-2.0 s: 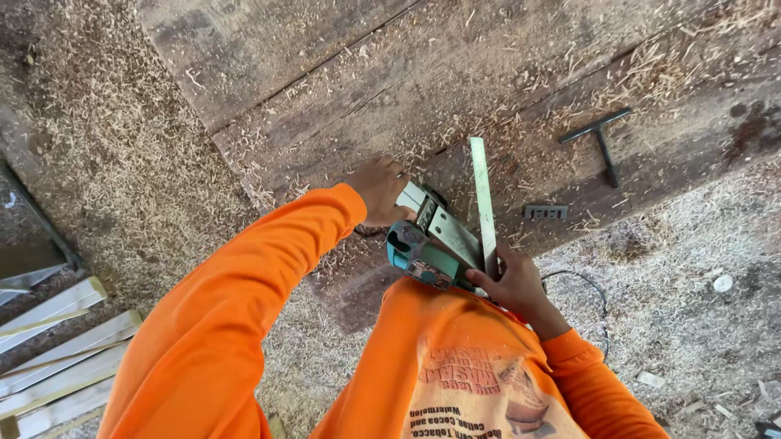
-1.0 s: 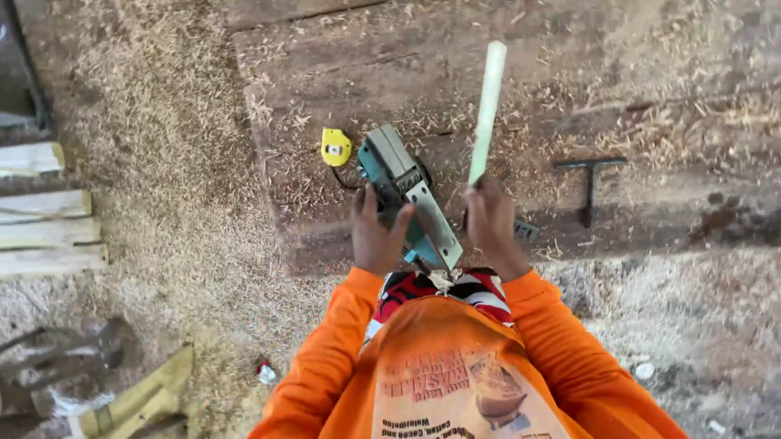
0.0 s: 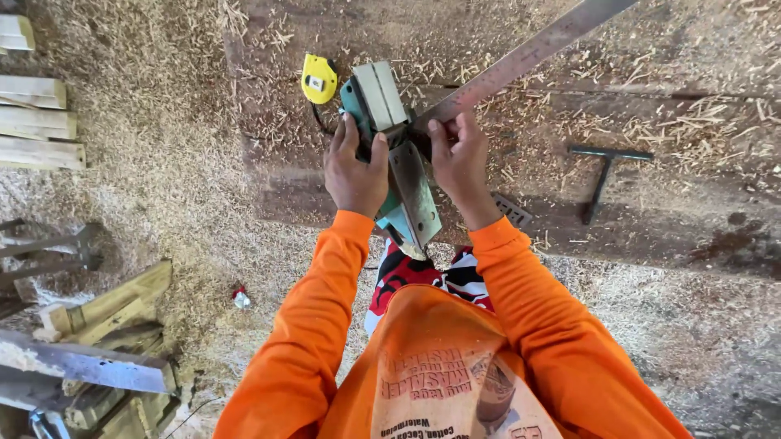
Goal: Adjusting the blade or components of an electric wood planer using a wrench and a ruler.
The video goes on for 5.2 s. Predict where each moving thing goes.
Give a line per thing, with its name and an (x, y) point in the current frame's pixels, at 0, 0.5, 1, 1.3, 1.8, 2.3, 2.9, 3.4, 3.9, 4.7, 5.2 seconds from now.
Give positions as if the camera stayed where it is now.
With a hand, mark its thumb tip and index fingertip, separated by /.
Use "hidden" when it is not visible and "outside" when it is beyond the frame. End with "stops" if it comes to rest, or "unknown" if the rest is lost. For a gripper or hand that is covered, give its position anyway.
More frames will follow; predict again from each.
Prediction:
steel try square ruler with black handle: (525, 56) (536, 55) (527, 43) (419, 138) (414, 148) (413, 146) (418, 151) (405, 149) (393, 156) (488, 65) (521, 55)
left hand: (380, 137)/(347, 114) (380, 138)/(347, 115) (381, 139)/(348, 117) (379, 137)/(345, 117) (375, 136)/(342, 118) (378, 140)/(341, 116) (375, 136)/(340, 116) (360, 132)/(341, 114) (371, 137)/(341, 114) stops
right hand: (434, 122)/(437, 119) (428, 122)/(432, 123) (449, 115)/(453, 114) (446, 205)/(443, 140) (438, 216)/(437, 154) (439, 216)/(436, 154) (442, 221)/(440, 160) (435, 228)/(430, 168) (426, 236)/(419, 177) (413, 125)/(423, 120) (444, 119)/(452, 111)

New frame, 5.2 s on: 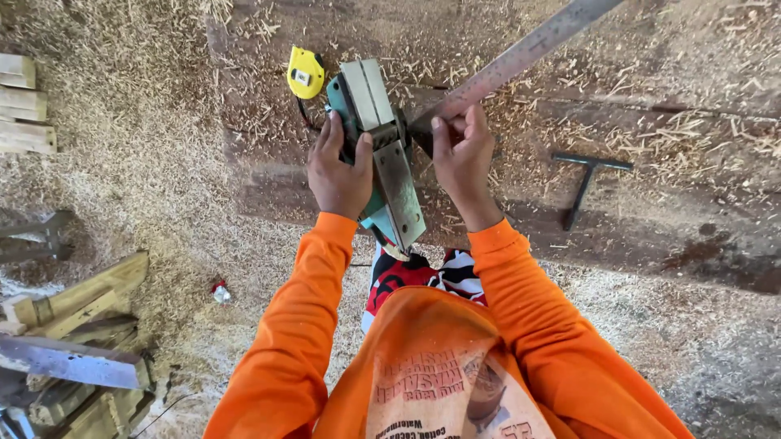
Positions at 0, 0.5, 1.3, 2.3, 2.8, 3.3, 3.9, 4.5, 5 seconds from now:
steel try square ruler with black handle: (515, 61) (502, 52) (409, 146) (465, 44) stops
right hand: (437, 119)/(446, 112) (426, 117)/(436, 115) (426, 221)/(427, 162) (558, 200)/(579, 202) (489, 167)/(488, 154) (483, 157)/(483, 149) (381, 140)/(377, 131) (376, 135)/(377, 128) (377, 132)/(393, 142)

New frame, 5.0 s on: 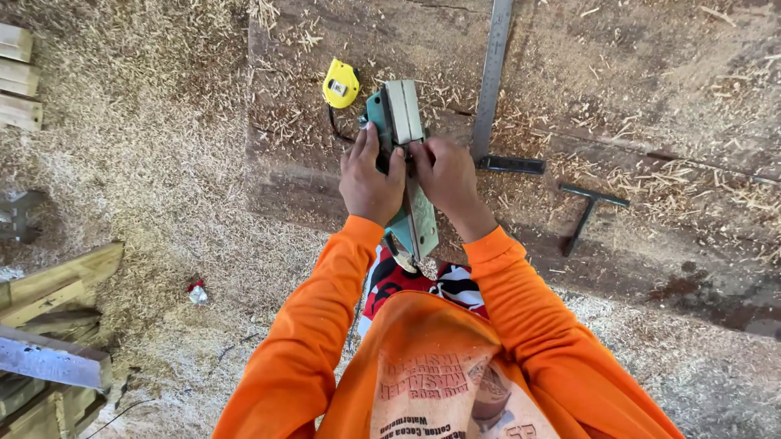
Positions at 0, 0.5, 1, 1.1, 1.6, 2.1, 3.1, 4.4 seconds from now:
teal electric planer: (406, 171) (414, 167) (417, 175) (417, 176) (423, 182) stops
black T-handle wrench: (585, 215) (585, 215) (611, 201) (551, 188) (496, 170) (490, 170) (494, 146) (489, 155)
left hand: (398, 152)/(369, 124) (402, 152)/(374, 123) (407, 162)/(375, 123) (409, 158)/(373, 118) (418, 165)/(384, 122) (422, 165)/(387, 118) (422, 166)/(388, 122) (418, 167)/(381, 121)
right hand: (414, 146)/(427, 157) (564, 196)/(563, 197) (575, 211)/(591, 194) (533, 187)/(541, 179) (478, 163)/(488, 161) (458, 156)/(470, 156) (465, 154)/(475, 134) (462, 154)/(471, 140)

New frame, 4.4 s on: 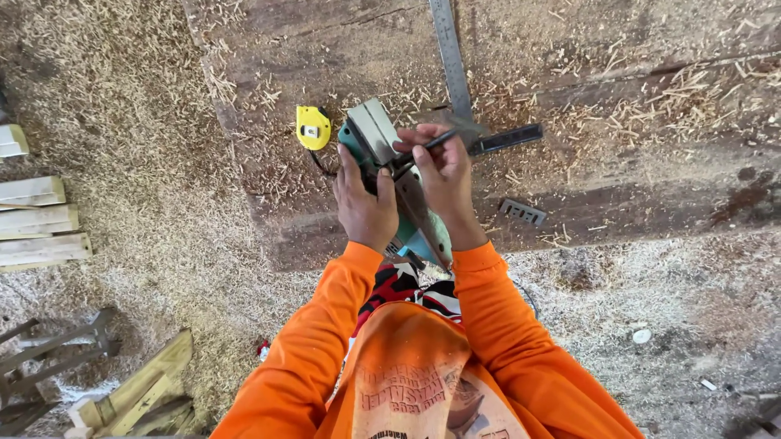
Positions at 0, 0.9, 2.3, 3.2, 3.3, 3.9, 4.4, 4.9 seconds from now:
teal electric planer: (398, 183) (398, 181) (394, 185) (386, 186) stops
steel try square ruler with black handle: (453, 63) (453, 63) (453, 63) (420, 122) (408, 134) (404, 157) (415, 162) (415, 164)
black T-handle wrench: (442, 138) (438, 140) (596, 105) (600, 118) stops
left hand: (386, 173)/(339, 146) (384, 173)/(337, 146) (382, 169)/(336, 145) (372, 169)/(329, 153) stops
right hand: (416, 147)/(421, 131) (413, 147)/(422, 141) (558, 129)/(575, 109) (445, 186)/(445, 178) (448, 204)/(442, 178) (437, 217)/(423, 175) (447, 222)/(438, 179) (448, 223)/(436, 182)

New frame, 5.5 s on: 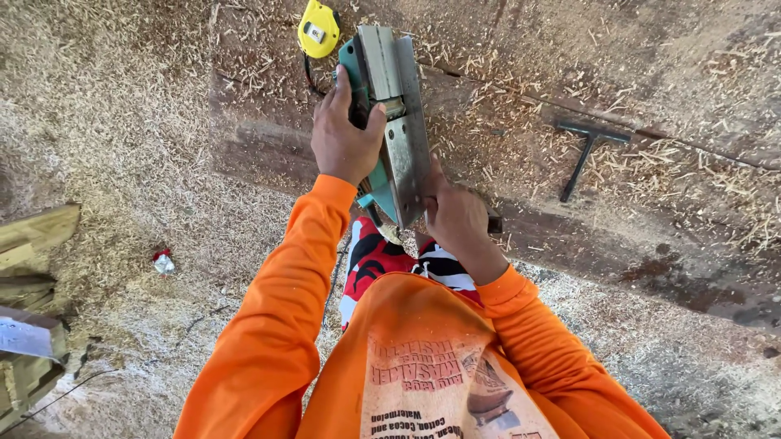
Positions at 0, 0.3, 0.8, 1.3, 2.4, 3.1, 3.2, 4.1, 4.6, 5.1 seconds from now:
steel try square ruler with black handle: (415, 127) (416, 127) (417, 131) (418, 134) (402, 126) (507, 58) (513, 55) (554, 45) (395, 111) (395, 110)
right hand: (429, 201)/(437, 153) (429, 202)/(440, 155) (429, 204)/(437, 161) (430, 207)/(438, 163) (417, 209)/(427, 157) (424, 96)/(435, 91) (426, 95)/(435, 92) (443, 98)/(458, 84) (413, 201)/(422, 133) (413, 202)/(423, 136)

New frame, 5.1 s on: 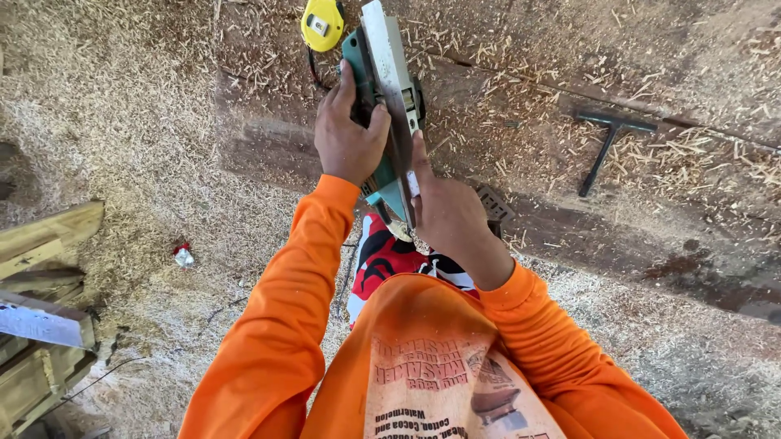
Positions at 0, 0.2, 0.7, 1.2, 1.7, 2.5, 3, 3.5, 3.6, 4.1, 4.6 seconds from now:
steel try square ruler with black handle: (395, 110) (396, 112) (402, 124) (399, 122) (403, 125) (423, 127) (420, 125) (499, 84) (475, 90) (455, 144) (461, 115)
right hand: (418, 201)/(428, 134) (419, 203)/(428, 134) (422, 212)/(431, 145) (421, 210)/(431, 146) (423, 213)/(431, 145) (437, 202)/(449, 143) (434, 203)/(446, 142) (486, 190)/(485, 174) (484, 190)/(489, 161) (506, 208)/(491, 147) (556, 142)/(532, 100)

